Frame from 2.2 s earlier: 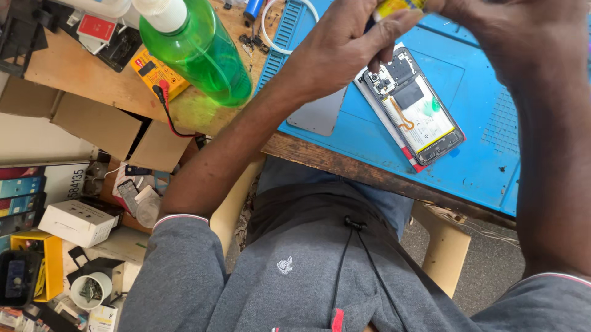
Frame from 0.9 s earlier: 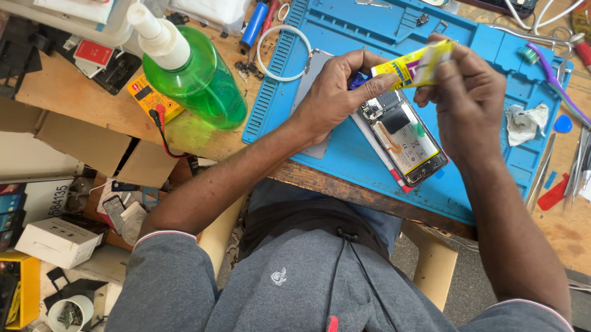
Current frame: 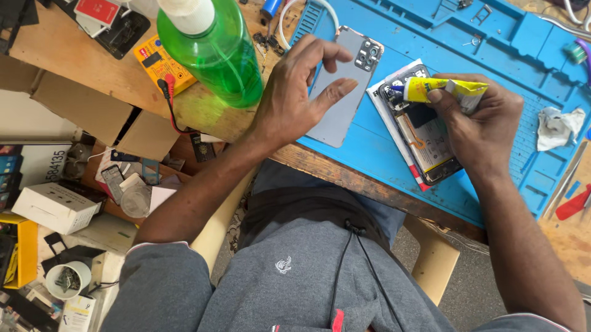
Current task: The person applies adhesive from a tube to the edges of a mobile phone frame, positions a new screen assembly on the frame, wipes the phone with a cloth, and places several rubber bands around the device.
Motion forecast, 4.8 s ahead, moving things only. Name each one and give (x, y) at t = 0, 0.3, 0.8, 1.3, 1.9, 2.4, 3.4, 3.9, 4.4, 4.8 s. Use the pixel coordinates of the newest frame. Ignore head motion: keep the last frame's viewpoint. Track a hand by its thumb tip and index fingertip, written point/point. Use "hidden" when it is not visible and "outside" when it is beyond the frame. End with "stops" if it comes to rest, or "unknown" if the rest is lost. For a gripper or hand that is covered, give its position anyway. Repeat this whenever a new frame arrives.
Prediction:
yellow glue tube: (439, 90) (436, 91) (432, 93) (431, 92) (440, 92) (445, 88) (468, 82) (481, 77) (475, 94) (479, 111)
phone body with battery: (422, 129) (422, 129) (422, 129) (422, 129) (422, 129) (422, 129) (422, 129) (450, 124) (446, 126) (445, 127)
left hand: (358, 85)/(348, 60) (344, 93)/(338, 71) (345, 101)/(339, 81) (381, 159)/(390, 120) (385, 164)/(397, 121) (386, 165)/(398, 122) (390, 168)/(404, 122) (403, 168)/(420, 125) (403, 167)/(413, 125) (402, 166)/(412, 124)
right hand: (435, 90)/(437, 83) (433, 91)/(435, 83) (429, 93)/(432, 84) (432, 92)/(434, 83) (440, 92)/(442, 83) (446, 87)/(448, 81) (466, 81)/(469, 75) (479, 73)/(485, 69) (476, 96)/(484, 84) (479, 114)/(490, 98)

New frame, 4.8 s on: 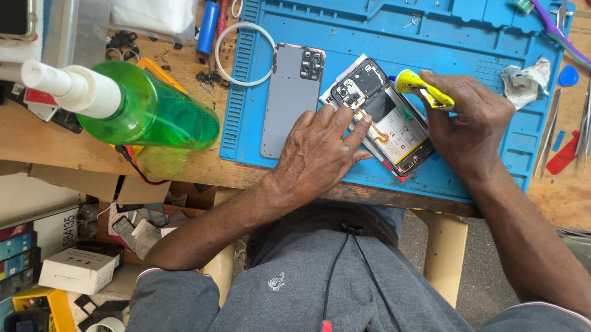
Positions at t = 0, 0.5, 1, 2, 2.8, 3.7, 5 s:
yellow glue tube: (421, 88) (433, 105) (451, 124) (471, 161) (431, 193) (456, 148) (361, 94)
left hand: (367, 158)/(364, 116) (364, 156)/(365, 116) (364, 155)/(369, 114) (368, 152)/(363, 115) (369, 152)/(356, 117) (333, 129)/(323, 104) (290, 115)/(277, 96)
right hand: (423, 90)/(425, 74) (441, 109)/(439, 90) (457, 123)/(458, 110) (467, 158)/(475, 146) (430, 196)/(434, 181) (448, 149)/(455, 143) (357, 92)/(360, 81)

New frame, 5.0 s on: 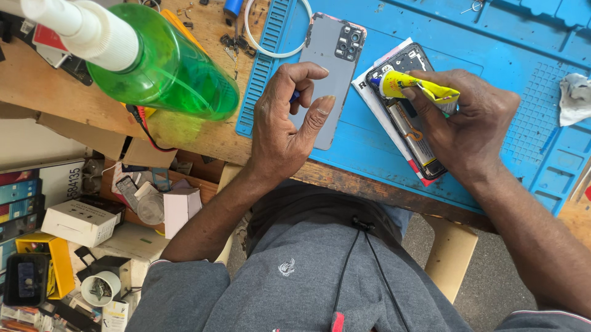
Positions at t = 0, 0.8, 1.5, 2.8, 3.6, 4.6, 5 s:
yellow glue tube: (414, 89) (420, 108) (430, 131) (453, 163) (471, 188) (482, 207) (565, 195)
small blue tube cap: (295, 95) (295, 96) hidden hidden (342, 99) (340, 98) (304, 95)
phone body with battery: (411, 115) (411, 115) (411, 115) (419, 117) (422, 119) (420, 119) (426, 128)
left hand: (333, 102)/(321, 79) (333, 101)/(322, 79) (338, 104)/(339, 80) (353, 122)/(385, 92) (343, 121)/(384, 94) (341, 117)/(380, 93) (314, 100)/(318, 83)
right hand: (409, 86)/(415, 74) (415, 109)/(422, 94) (427, 131)/(430, 113) (450, 161)/(455, 146) (465, 184)/(473, 173) (499, 211)/(494, 191) (571, 215)/(580, 192)

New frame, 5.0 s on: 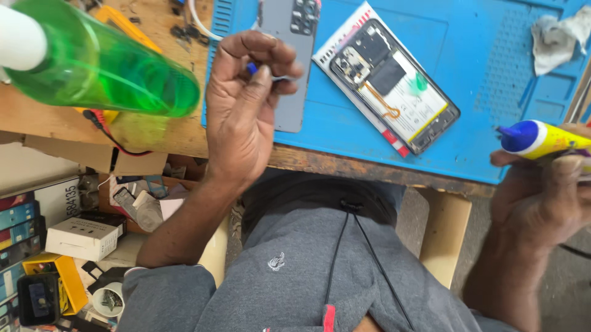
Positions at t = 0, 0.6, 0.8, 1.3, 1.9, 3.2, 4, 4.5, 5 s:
yellow glue tube: (549, 140) (446, 125) (510, 121) outside (582, 77) (537, 78) (527, 77) (524, 80) (533, 90)
small blue tube cap: (252, 68) (329, 81) (343, 103) (424, 56) (508, 8) (476, 20) (467, 29) (468, 31) (463, 39)
crumpled white cloth: (559, 41) (559, 41) (559, 41) (539, 42) (522, 43) outside stops
left hand: (266, 73)/(265, 53) (311, 84)/(330, 79) (333, 95)/(347, 91) unknown
right hand: (556, 160)/(564, 136) (443, 132)/(459, 110) (509, 131)/(515, 111) outside (590, 84)/outside (534, 80)/(545, 62) (519, 80)/(532, 61) (518, 80)/(532, 61) (515, 86)/(542, 75)

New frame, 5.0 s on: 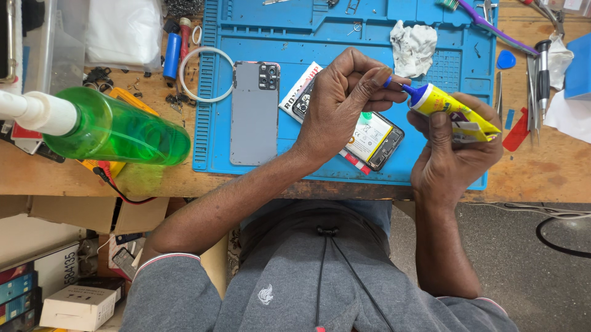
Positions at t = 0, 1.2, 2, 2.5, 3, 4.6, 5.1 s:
yellow glue tube: (452, 112) (449, 114) (439, 112) (436, 112) (435, 112) (496, 67) (469, 90)
small blue tube cap: (388, 82) (383, 85) (374, 83) (377, 84) (377, 87) (484, 49) (445, 66)
phone back cover, iridescent outside and grey inside: (255, 113) (255, 113) (255, 113) (255, 113) (255, 113) (254, 111) (314, 103)
left hand: (377, 74)/(386, 76) (379, 77)/(381, 80) (370, 78)/(369, 73) (370, 79)/(372, 76) (373, 81)/(374, 76) (267, 98)/(255, 50) unknown
right hand: (438, 110)/(457, 100) (430, 114)/(450, 105) (433, 112)/(439, 98) (432, 113)/(437, 99) (432, 111)/(436, 98) (492, 86)/(490, 83) (397, 142)/(388, 95)

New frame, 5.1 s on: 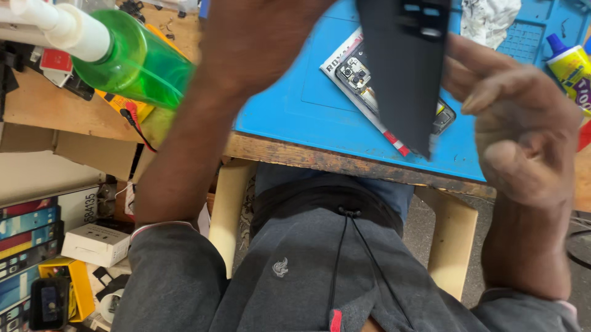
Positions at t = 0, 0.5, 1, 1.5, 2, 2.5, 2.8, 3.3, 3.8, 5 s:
phone body with battery: (365, 85) (365, 85) (365, 85) (365, 85) (371, 104) (384, 58) (410, 69) (413, 76) (426, 38) (438, 17)
phone back cover, iridescent outside and grey inside: (406, 65) (408, 81) (401, 95) (399, 97) (396, 102) (404, 53) (419, 68) (417, 78) (430, 40) (429, 24)
right hand: (488, 129)/(487, 71) (401, 128)/(417, 79) (393, 134)/(405, 92) (394, 136)/(407, 93) (396, 138)/(400, 93) (395, 102)/(434, 32) (471, 13)/outside (459, 24)/(469, 10) (455, 33)/(461, 31) (427, 78)/(435, 88)

